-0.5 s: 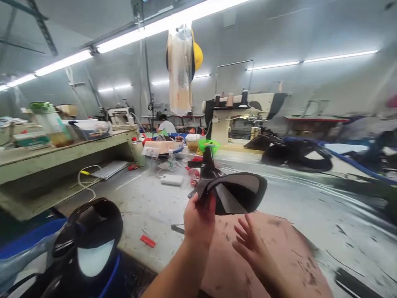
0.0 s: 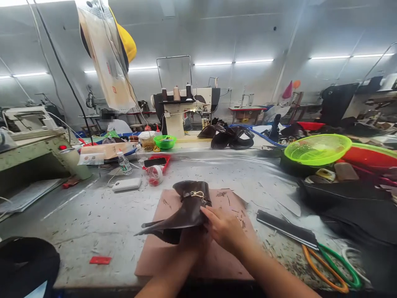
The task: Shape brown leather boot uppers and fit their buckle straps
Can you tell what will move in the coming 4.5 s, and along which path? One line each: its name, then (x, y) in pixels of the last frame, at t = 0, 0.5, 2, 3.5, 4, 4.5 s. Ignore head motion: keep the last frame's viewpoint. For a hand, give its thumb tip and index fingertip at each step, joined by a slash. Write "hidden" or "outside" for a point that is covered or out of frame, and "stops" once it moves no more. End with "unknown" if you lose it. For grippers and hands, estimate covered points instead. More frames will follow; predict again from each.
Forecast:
white heel stiffener sheet: hidden hidden hidden (199, 235) (250, 237) (238, 253)
white heel stiffener sheet: hidden hidden (240, 168) (223, 188) stops
right hand: (213, 222)/(203, 206) (232, 212)/(223, 197) (255, 187)/(249, 181) (196, 236)/(193, 235) (252, 238)/(240, 222) unknown

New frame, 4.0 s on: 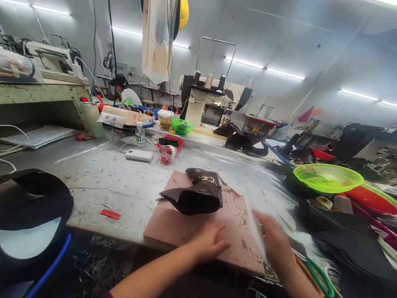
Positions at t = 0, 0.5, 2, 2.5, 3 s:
brown leather boot upper with gold buckle strap: (198, 192) (198, 192) (205, 190) stops
white heel stiffener sheet: (256, 228) (241, 238) (211, 206) (211, 203) (212, 202)
left hand: (227, 240)/(227, 224) (226, 245)/(237, 240) (210, 226)/(215, 208) (206, 226)/(208, 211) (210, 225)/(209, 210)

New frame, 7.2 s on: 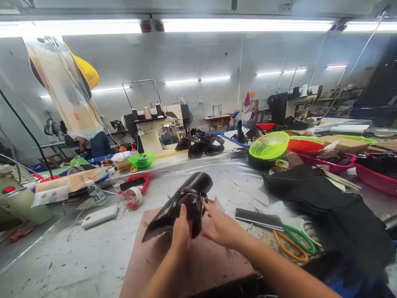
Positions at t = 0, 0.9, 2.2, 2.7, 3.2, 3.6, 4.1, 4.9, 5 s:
brown leather boot upper with gold buckle strap: (185, 207) (181, 205) (188, 204) (191, 230) (195, 255) (199, 261) (192, 260) (195, 276) (195, 276)
left hand: (186, 205)/(194, 207) (182, 215)/(184, 204) (148, 234)/(152, 224) unknown
right hand: (205, 229)/(200, 203) (204, 215)/(202, 194) (219, 206)/(209, 195) unknown

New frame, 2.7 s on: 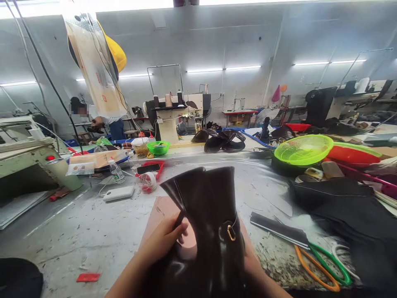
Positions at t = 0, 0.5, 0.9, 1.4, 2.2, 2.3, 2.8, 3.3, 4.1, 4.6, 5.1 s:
brown leather boot upper with gold buckle strap: (204, 223) (204, 248) (209, 255) (203, 254) (206, 271) (206, 271) (207, 277) (212, 273) (207, 264) stops

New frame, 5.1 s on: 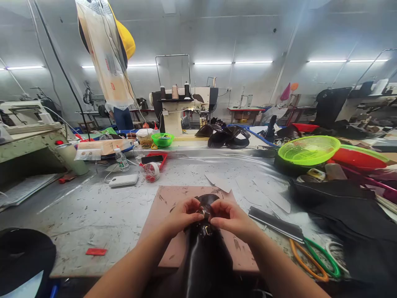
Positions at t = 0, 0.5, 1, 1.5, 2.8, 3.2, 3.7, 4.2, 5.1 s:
left hand: (206, 218)/(201, 211) (208, 218)/(201, 213) (209, 226)/(204, 220) (207, 232)/(208, 228) (204, 227)/(205, 223) (205, 227)/(206, 224) (205, 229)/(205, 225) (206, 232)/(205, 226) (203, 232)/(203, 225)
right hand: (211, 223)/(210, 217) (212, 222)/(210, 224) (215, 226)/(215, 225) (215, 212)/(213, 210) (213, 210)/(202, 214) (209, 200)/(205, 205) (214, 219)/(213, 214) (215, 220)/(211, 220) (210, 220)/(210, 224)

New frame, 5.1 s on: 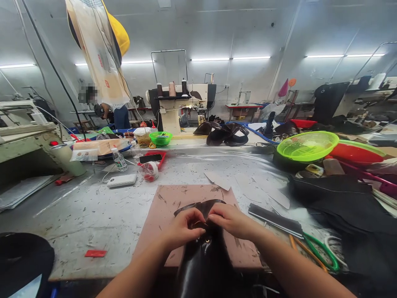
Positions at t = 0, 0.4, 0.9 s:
right hand: (211, 219)/(211, 223) (209, 229)/(212, 221) (208, 222)/(212, 226)

